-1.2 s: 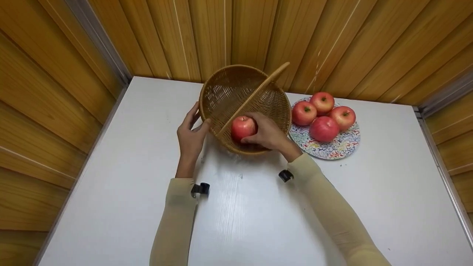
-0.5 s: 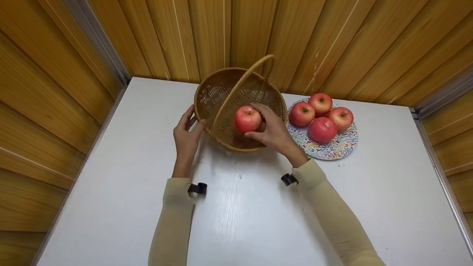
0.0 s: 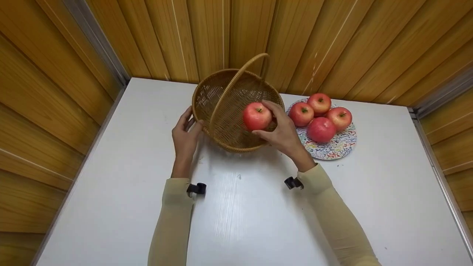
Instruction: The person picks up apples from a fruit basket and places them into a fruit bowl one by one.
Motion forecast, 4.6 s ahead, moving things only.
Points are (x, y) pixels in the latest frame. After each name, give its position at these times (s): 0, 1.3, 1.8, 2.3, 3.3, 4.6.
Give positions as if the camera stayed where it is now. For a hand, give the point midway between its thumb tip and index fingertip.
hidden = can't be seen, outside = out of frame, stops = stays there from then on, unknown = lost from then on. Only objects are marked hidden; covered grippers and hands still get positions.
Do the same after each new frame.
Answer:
red apple: (257, 117) (300, 120) (313, 125) (333, 126) (353, 132) (346, 140)
right hand: (261, 119) (305, 123) (318, 127) (338, 128) (358, 134) (353, 141)

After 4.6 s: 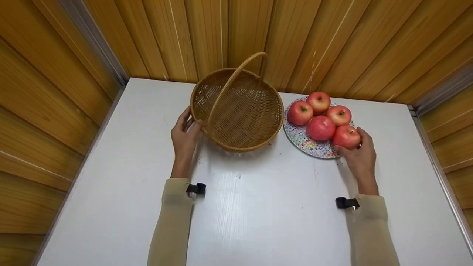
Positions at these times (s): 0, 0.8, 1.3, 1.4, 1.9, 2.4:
right hand: (353, 139) (352, 137) (351, 138) (351, 139) (358, 138) (367, 130)

